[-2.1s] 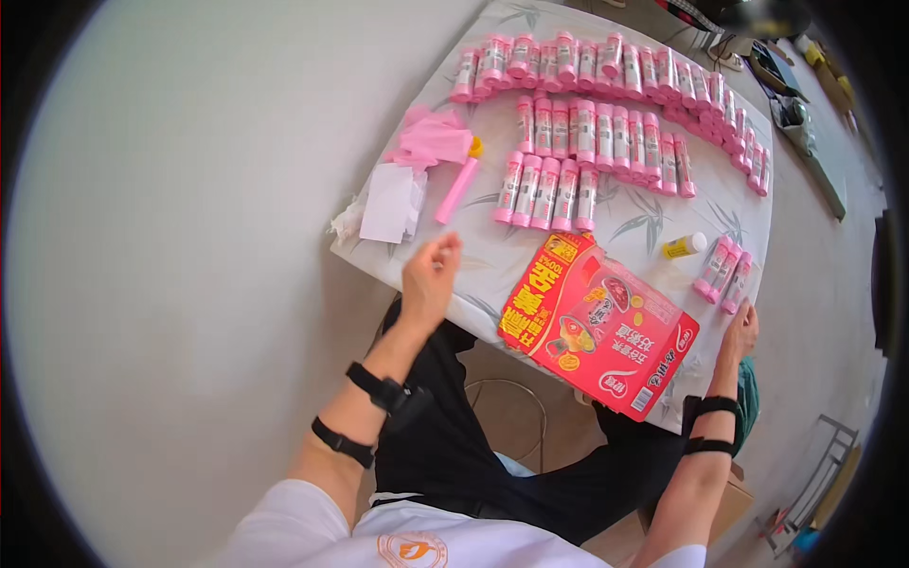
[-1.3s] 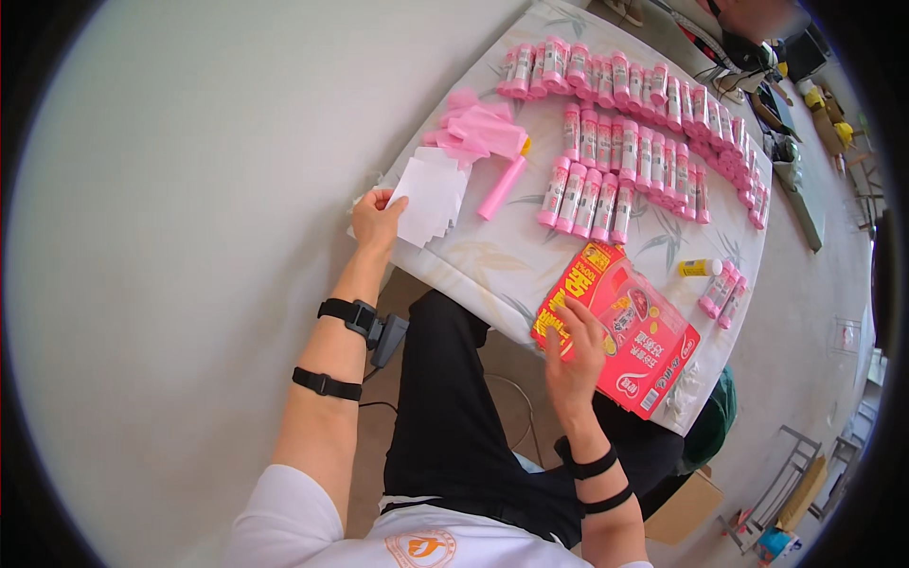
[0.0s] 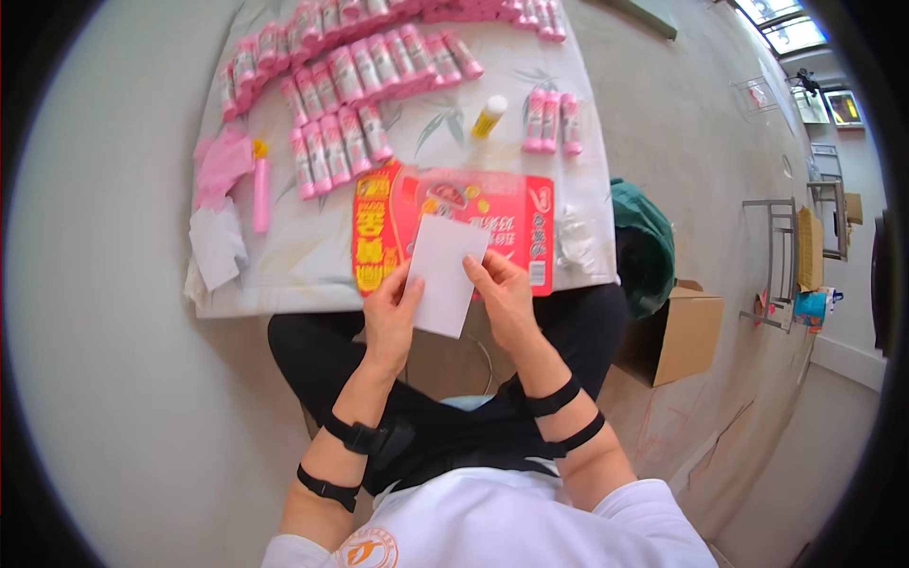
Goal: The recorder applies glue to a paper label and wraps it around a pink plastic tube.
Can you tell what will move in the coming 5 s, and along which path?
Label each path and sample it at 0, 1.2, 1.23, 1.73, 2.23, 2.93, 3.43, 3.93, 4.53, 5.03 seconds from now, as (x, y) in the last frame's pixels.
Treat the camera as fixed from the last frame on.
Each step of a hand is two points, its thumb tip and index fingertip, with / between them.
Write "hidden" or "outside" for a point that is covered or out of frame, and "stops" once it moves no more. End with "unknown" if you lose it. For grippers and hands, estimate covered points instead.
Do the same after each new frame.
white paper label: (445, 275) (266, 339) (267, 342) (379, 283) (457, 283) (460, 261) stops
left hand: (420, 284)/(421, 266) (266, 355)/(268, 348) (269, 355)/(270, 349) (365, 296)/(365, 293) (434, 279)/(432, 275) (441, 275)/(437, 255) (444, 281)/(447, 262) (443, 284)/(448, 264) (442, 287)/(451, 264) (455, 294)/(454, 265)
right hand: (469, 260)/(460, 259) (233, 229)/(244, 224) (231, 231)/(246, 225) (398, 280)/(395, 273) (474, 281)/(473, 271) (480, 255)/(486, 251) stops

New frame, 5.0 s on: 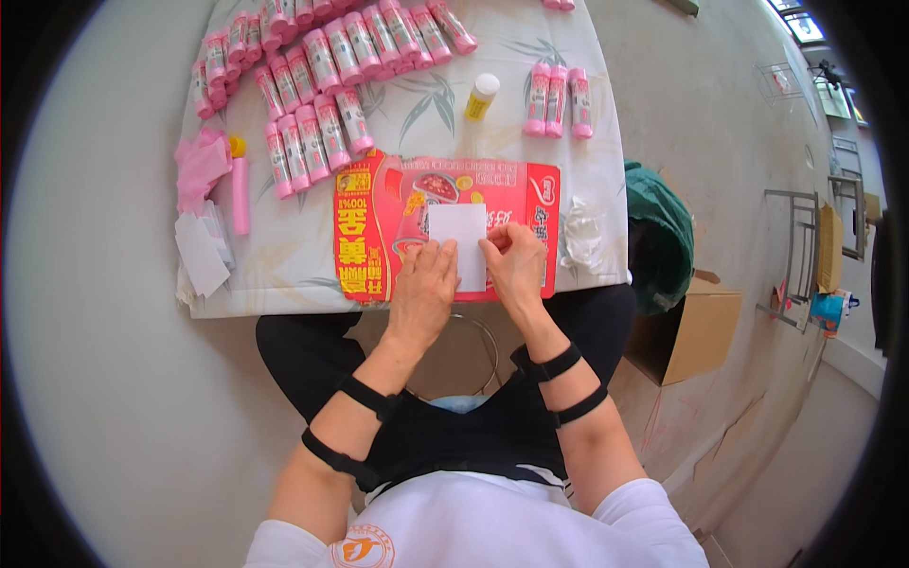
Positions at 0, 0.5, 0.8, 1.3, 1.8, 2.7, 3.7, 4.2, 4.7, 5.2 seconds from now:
yellow glue stick: (481, 97) (493, 93) (479, 154) (411, 251) (397, 249) (405, 213) (472, 224) (449, 231) (469, 248) (472, 261)
left hand: (456, 282)/(455, 250) (464, 288)/(464, 257) (458, 288)/(461, 253) (465, 287)/(462, 254) (469, 284)/(465, 250) (470, 281)/(466, 252) (469, 285)/(465, 258) (469, 284)/(464, 259) (479, 291)/(466, 249) (478, 293)/(465, 249)
right hand: (486, 244)/(495, 240) (486, 103)/(513, 76) (496, 177)/(511, 151) (457, 248)/(443, 226) (448, 235)/(441, 209) (441, 205)/(444, 185) (504, 217)/(509, 196) (476, 225)/(481, 206) (498, 238)/(505, 221) (494, 254)/(495, 237)

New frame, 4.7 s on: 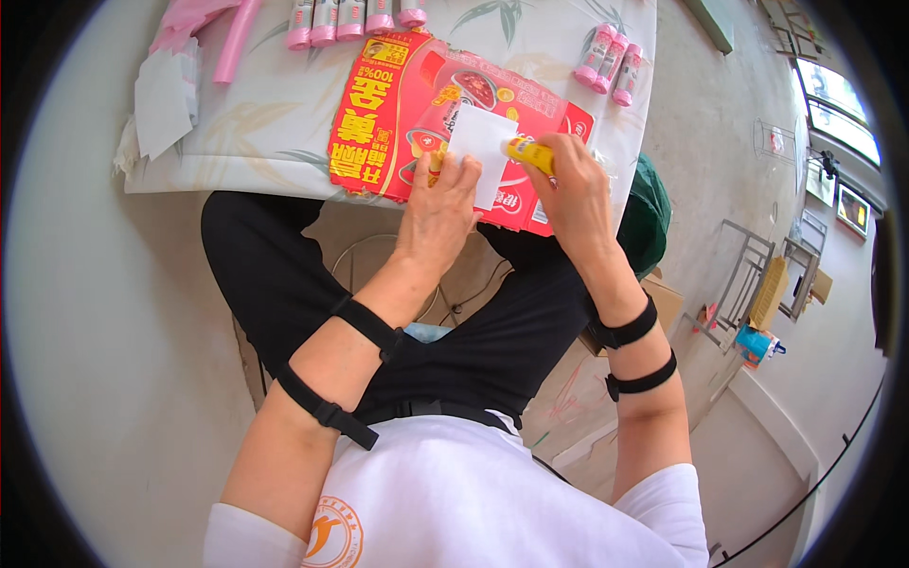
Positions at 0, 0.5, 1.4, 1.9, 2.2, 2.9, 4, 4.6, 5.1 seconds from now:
yellow glue stick: (534, 155) (522, 170) (513, 197) (508, 151) (478, 117) (474, 117) (484, 124) (535, 146) (601, 169)
left hand: (473, 213)/(475, 164) (471, 215)/(475, 165) (452, 196)/(472, 164) (458, 202)/(467, 164) (456, 206)/(465, 168) (461, 201)/(465, 171) (452, 199)/(471, 163) (457, 194)/(468, 166) (471, 189)/(474, 166)
right hand: (530, 161)/(544, 146) (516, 177)/(527, 159) (513, 206)/(522, 194) (509, 163)/(524, 140) (477, 121)/(485, 99) (468, 123)/(479, 101) (481, 132)/(493, 112) (538, 150)/(543, 133) (617, 196)/(593, 151)

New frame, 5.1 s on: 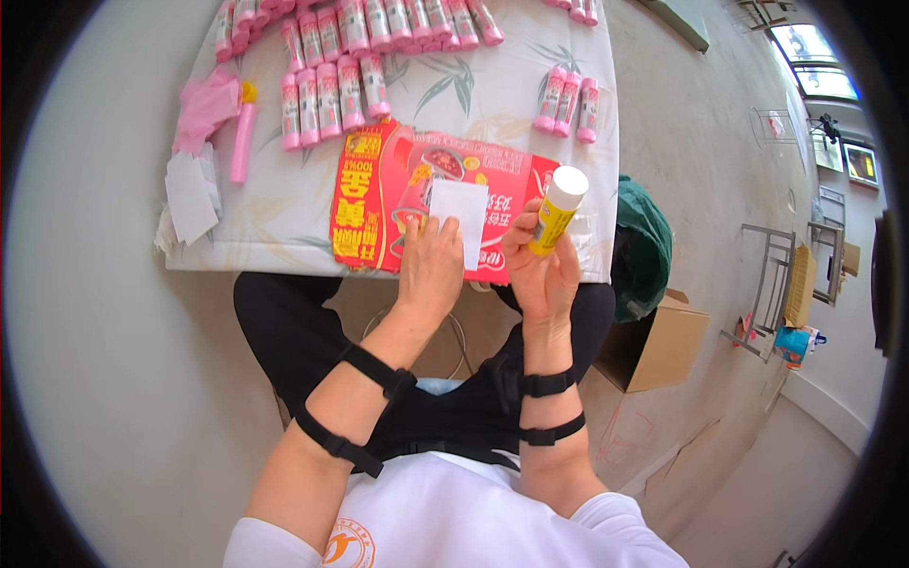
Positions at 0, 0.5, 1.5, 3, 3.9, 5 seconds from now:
yellow glue stick: (557, 212) (498, 156) (511, 102) (518, 137) stops
unlabeled pink plastic roll: (243, 142) (243, 142) (242, 139) (454, 394) (467, 429) (442, 404)
left hand: (454, 252)/(454, 231) (458, 267)/(450, 239) (248, 150)/(224, 140) (448, 390)/(448, 337) (457, 463)/(476, 388) (454, 425)/(444, 379)
right hand: (569, 233)/(544, 196) (517, 188)/(469, 154) (494, 116)/(514, 92) (489, 408)/(501, 370) (484, 426)/(501, 402) (479, 420)/(501, 405)

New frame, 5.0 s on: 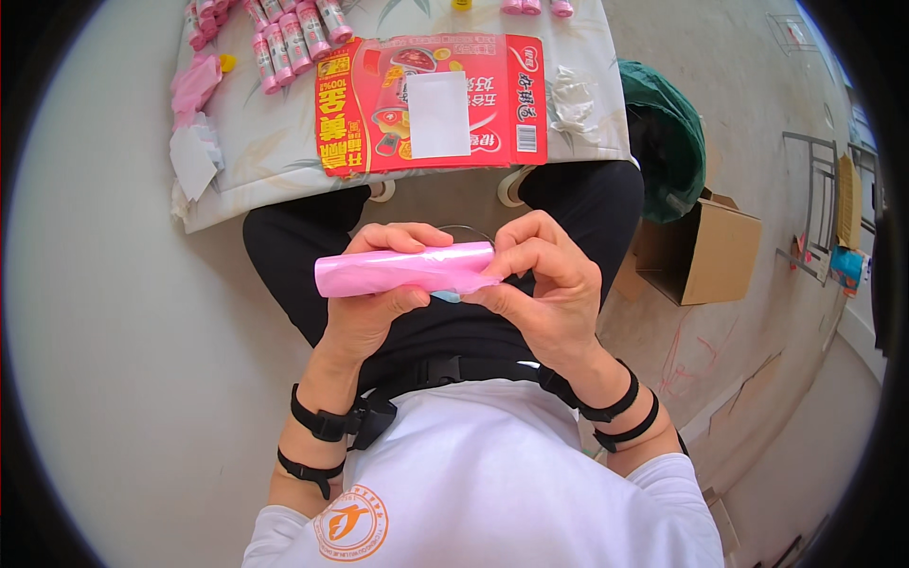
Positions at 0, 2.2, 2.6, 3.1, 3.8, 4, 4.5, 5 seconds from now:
unlabeled pink plastic roll: (405, 270) (404, 253) (413, 246) (412, 233) (424, 218) (426, 200) (441, 144) (441, 134)
left hand: (427, 299)/(413, 245) (407, 258)/(402, 216) (420, 251)/(409, 219) (417, 216)/(407, 215) (400, 205)/(397, 199) (392, 191)/(399, 192) (408, 140)/(415, 134) (410, 139)/(408, 126)
right hand: (464, 296)/(485, 273) (485, 240)/(469, 232) (465, 248)/(470, 216) (462, 226)/(454, 213) (472, 211)/(466, 206) (480, 191)/(472, 180) (486, 128)/(486, 136) (477, 128)/(489, 136)

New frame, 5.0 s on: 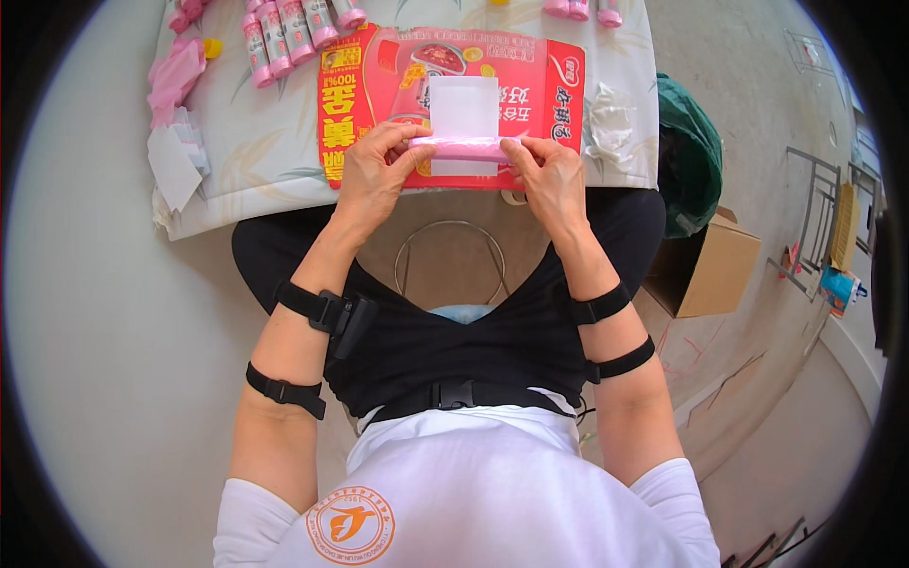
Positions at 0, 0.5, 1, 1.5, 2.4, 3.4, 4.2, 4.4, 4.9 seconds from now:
left hand: (431, 152)/(429, 135) (434, 159)/(430, 139) (432, 159)/(428, 139) (451, 166)/(461, 129) (442, 156)/(445, 133) (444, 148)/(445, 130) (446, 137)/(438, 117) (439, 134)/(436, 118) (446, 151)/(439, 134)
right hand: (507, 144)/(516, 152) (503, 151)/(517, 141) (502, 149)/(516, 137) (502, 149)/(517, 139) (499, 143)/(513, 141) (508, 140)/(533, 145) (509, 176)/(506, 169) (499, 171)/(494, 165) (508, 172)/(497, 171)

